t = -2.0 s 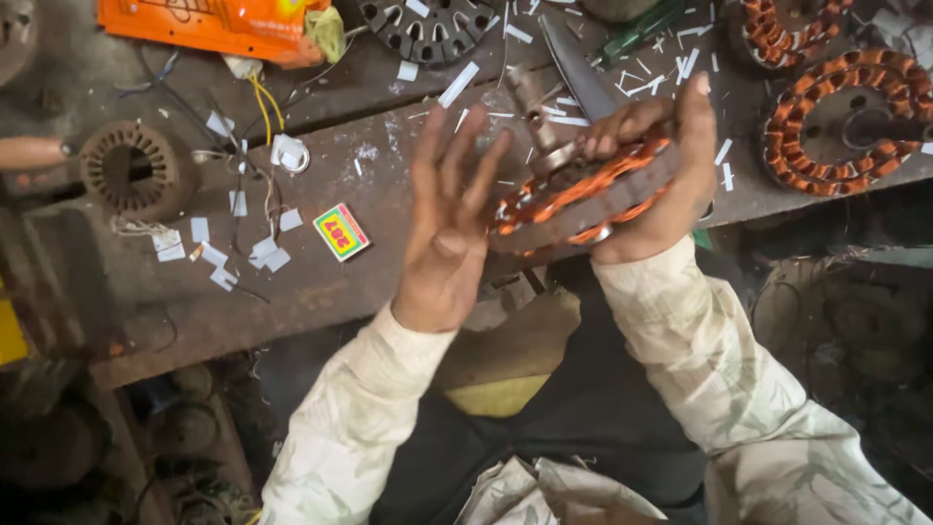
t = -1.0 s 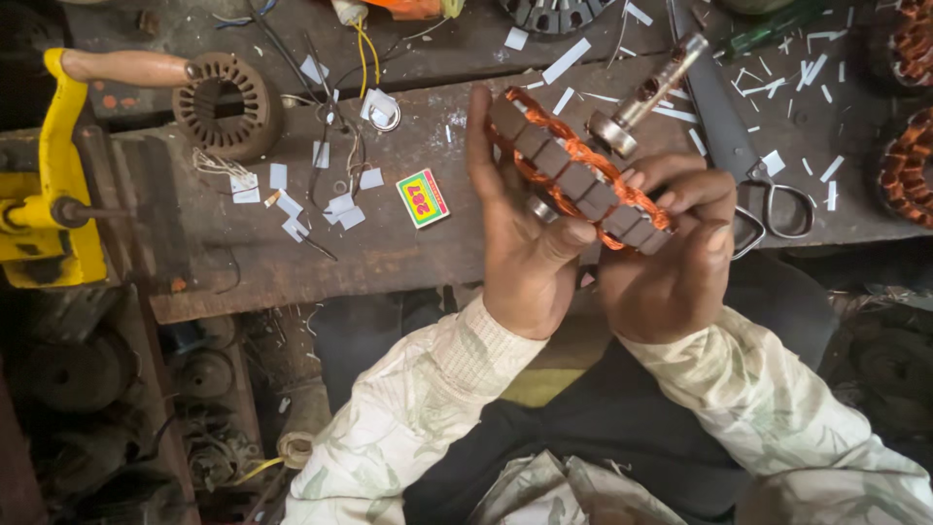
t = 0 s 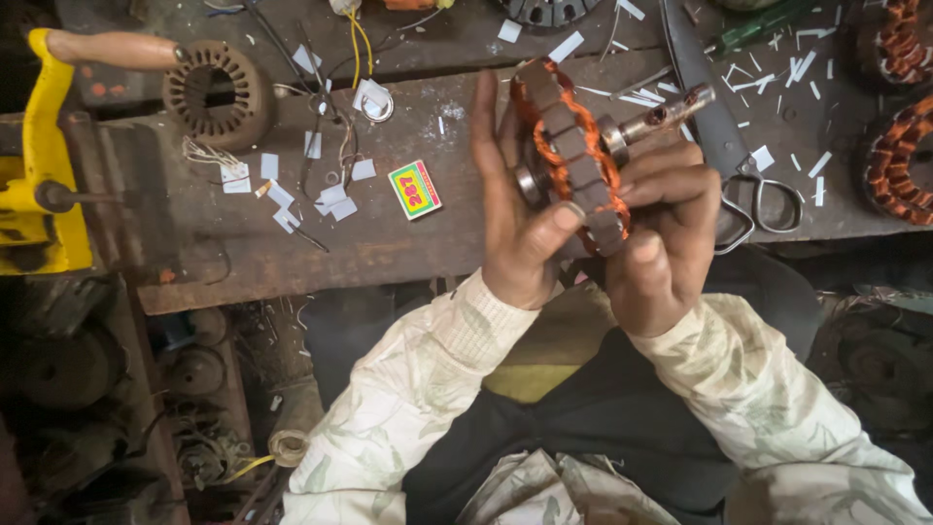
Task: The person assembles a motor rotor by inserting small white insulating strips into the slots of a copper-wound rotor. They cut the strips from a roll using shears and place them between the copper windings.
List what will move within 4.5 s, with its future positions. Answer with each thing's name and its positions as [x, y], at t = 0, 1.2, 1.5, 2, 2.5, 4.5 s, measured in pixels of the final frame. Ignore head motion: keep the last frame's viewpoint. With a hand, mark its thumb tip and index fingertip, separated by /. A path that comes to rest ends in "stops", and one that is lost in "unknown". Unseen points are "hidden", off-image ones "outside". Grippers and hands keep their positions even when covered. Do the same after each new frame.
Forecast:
copper-wound rotor with shaft: [571, 156] [587, 161] [597, 165] [592, 165] [580, 160] [536, 155]
left hand: [571, 216]/[486, 83] [584, 235]/[484, 78] [592, 234]/[490, 81] [593, 225]/[485, 81] [582, 216]/[471, 79] [553, 203]/[547, 167]
right hand: [645, 239]/[639, 196] [630, 242]/[646, 224] [626, 232]/[644, 217] [623, 228]/[656, 223] [617, 223]/[637, 215] [588, 224]/[585, 207]

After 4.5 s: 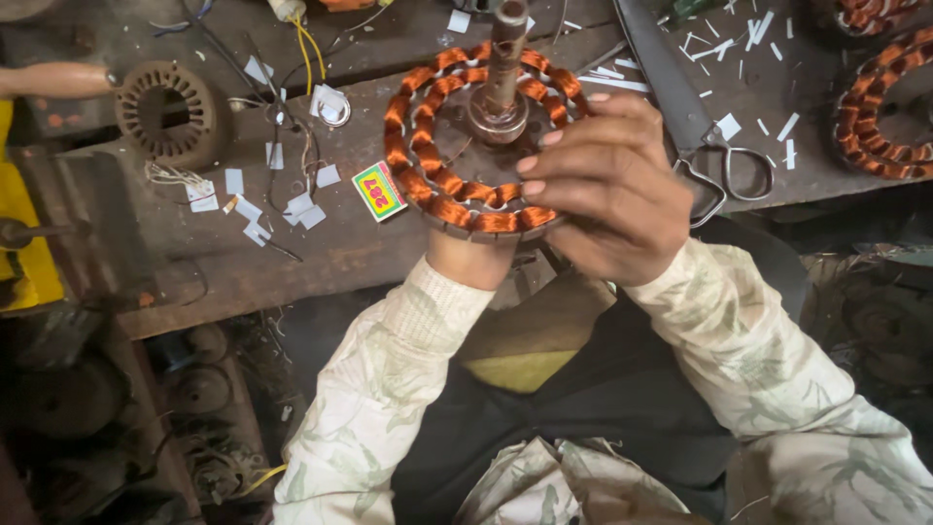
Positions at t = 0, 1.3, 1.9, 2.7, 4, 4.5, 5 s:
copper-wound rotor with shaft: [488, 141] [524, 167] [547, 151] [534, 141] [550, 159] [555, 158] [558, 163]
left hand: [516, 187]/[506, 151] [492, 183]/[555, 200] [510, 185]/[550, 231] [556, 186]/[511, 63] [559, 198]/[576, 126] [562, 208]/[584, 131] [562, 210]/[582, 133]
right hand: [546, 206]/[536, 189] [539, 191]/[560, 87] [570, 178]/[623, 93] [541, 175]/[600, 15] [554, 342]/[572, 315] [607, 284]/[616, 288] [602, 180]/[603, 166]

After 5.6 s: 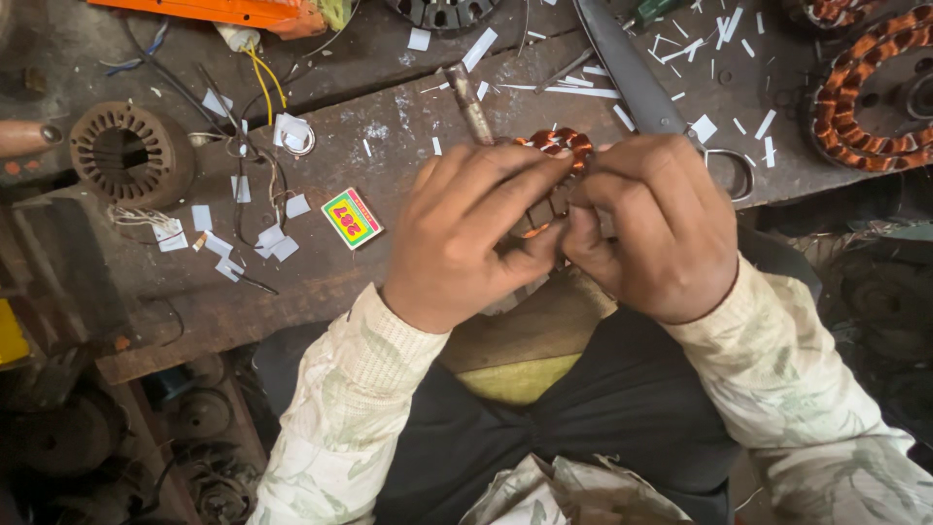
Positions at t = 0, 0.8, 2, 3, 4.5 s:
copper-wound rotor with shaft: [532, 187] [530, 178] [524, 166] [513, 177] [470, 148]
left hand: [554, 226]/[557, 154] [546, 221]/[549, 147] [560, 211]/[535, 115] [545, 228]/[522, 131] [488, 178]/[462, 101]
right hand: [576, 192]/[588, 180] [583, 220]/[583, 192] [565, 206]/[560, 186] [557, 195]/[559, 179] [507, 164]/[524, 155]

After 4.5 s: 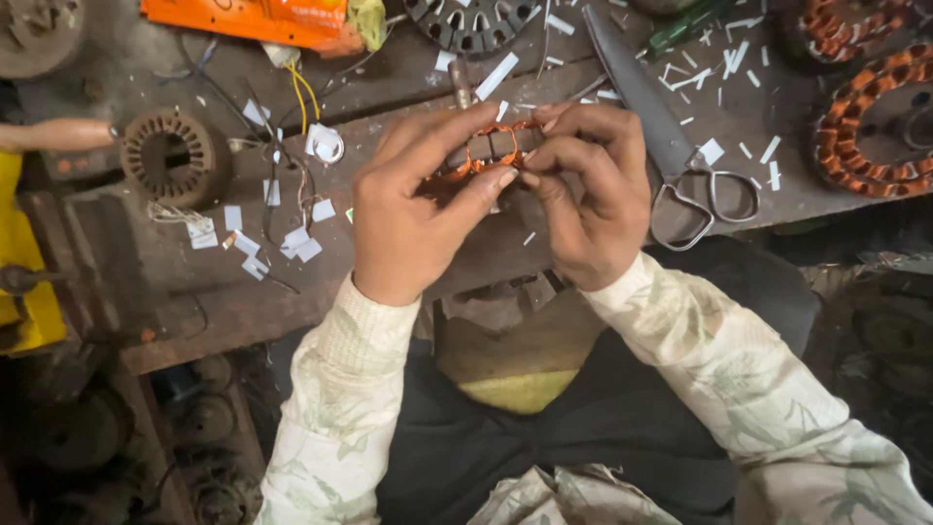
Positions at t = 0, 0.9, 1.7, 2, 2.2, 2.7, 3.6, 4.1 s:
copper-wound rotor with shaft: [488, 152] [474, 130] [486, 153] [495, 175] [497, 174] [495, 172] [503, 190] [500, 183]
left hand: [503, 179]/[484, 109] [451, 135]/[449, 129] [488, 160]/[466, 145] [496, 182]/[476, 162] [496, 183]/[480, 160] [496, 185]/[486, 164] [502, 209]/[508, 191] [494, 205]/[497, 189]
right hand: [520, 168]/[536, 160] [488, 147]/[498, 132] [501, 168]/[520, 150] [514, 185]/[527, 163] [517, 188]/[530, 165] [508, 188]/[523, 163] [516, 221]/[527, 160] [504, 213]/[509, 150]

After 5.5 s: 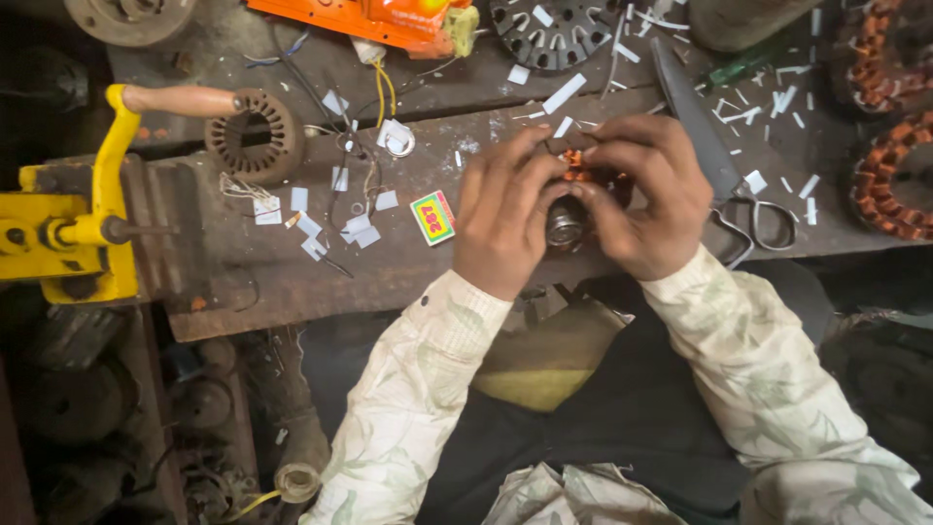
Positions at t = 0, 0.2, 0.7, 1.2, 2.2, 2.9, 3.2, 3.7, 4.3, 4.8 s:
copper-wound rotor with shaft: [573, 178] [567, 175] [550, 192] [601, 224] stops
large metal shears: [711, 157] [711, 157] [711, 157] [740, 159] [755, 175] [753, 206] [761, 204] [722, 220] [698, 211] [655, 191]
left hand: [557, 180]/[554, 157] [558, 179]/[551, 154] [547, 179]/[517, 141] [364, 162]/[347, 157] [623, 274]/[610, 272] outside outside outside outside outside
right hand: [585, 181]/[600, 151] [585, 184]/[596, 155] [582, 186]/[600, 156] [746, 214]/[779, 195] [778, 293]/[850, 237] [752, 332]/[826, 289] [765, 367]/[848, 317] [728, 347]/[800, 306] [718, 320]/[762, 269] [717, 298]/[763, 255]

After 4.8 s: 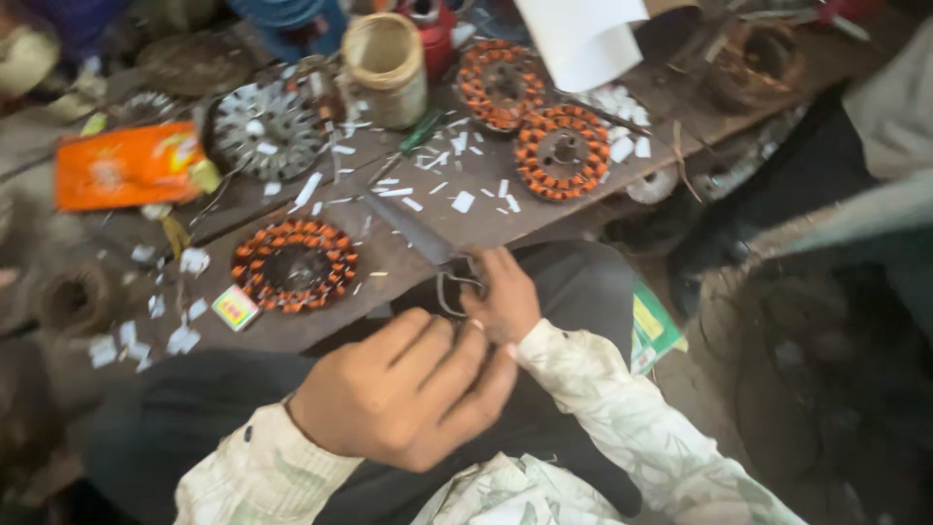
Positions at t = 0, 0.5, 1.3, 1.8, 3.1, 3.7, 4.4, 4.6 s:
curled white insulation sheet: [579, 36] [579, 36] [611, 33] [610, 27] hidden [214, 154] [210, 151] [238, 157]
left hand: [475, 386]/[500, 346] [344, 289]/[366, 253] [328, 345]/[324, 325] [312, 352]/[309, 333] [340, 270]/[341, 243] [175, 159]/[182, 145] [236, 165]/[249, 147] [277, 197]/[250, 165]
right hand: [467, 289]/[466, 246] [461, 264]/[461, 240] [637, 67]/[649, 55] [622, 81]/[633, 66] unknown

